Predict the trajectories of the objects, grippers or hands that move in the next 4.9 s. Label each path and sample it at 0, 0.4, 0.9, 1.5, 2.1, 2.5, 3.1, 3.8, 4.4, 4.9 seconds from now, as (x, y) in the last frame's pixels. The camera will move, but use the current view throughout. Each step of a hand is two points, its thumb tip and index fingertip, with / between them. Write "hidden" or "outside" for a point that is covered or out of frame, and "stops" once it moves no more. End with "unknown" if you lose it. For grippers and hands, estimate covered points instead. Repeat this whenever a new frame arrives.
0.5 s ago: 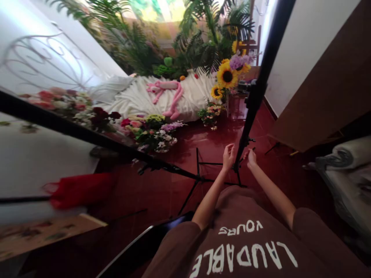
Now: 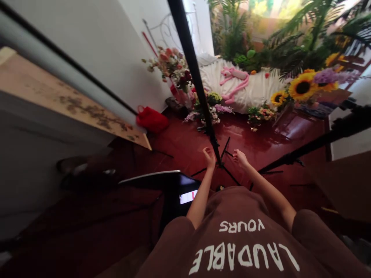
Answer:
black light stand: (209, 124) (207, 125) (207, 122) (206, 120) (206, 120) (204, 117) (206, 118) stops
left hand: (210, 148)/(209, 148) (212, 138)/(212, 135) (212, 137)/(213, 135) (213, 136)/(213, 135) (212, 139)/(213, 136) (213, 137)/(212, 135) (214, 137)/(212, 135) (214, 137)/(212, 137) (225, 160)/(225, 157) (270, 157)/(273, 154)
right hand: (234, 148)/(234, 151) (218, 143)/(218, 148) (213, 141)/(218, 146) (210, 144)/(212, 133) (200, 128)/(205, 121) (190, 99)/(195, 88) (212, 149)/(220, 146) (215, 144)/(220, 148) (238, 151)/(239, 152) (292, 166)/(291, 170)

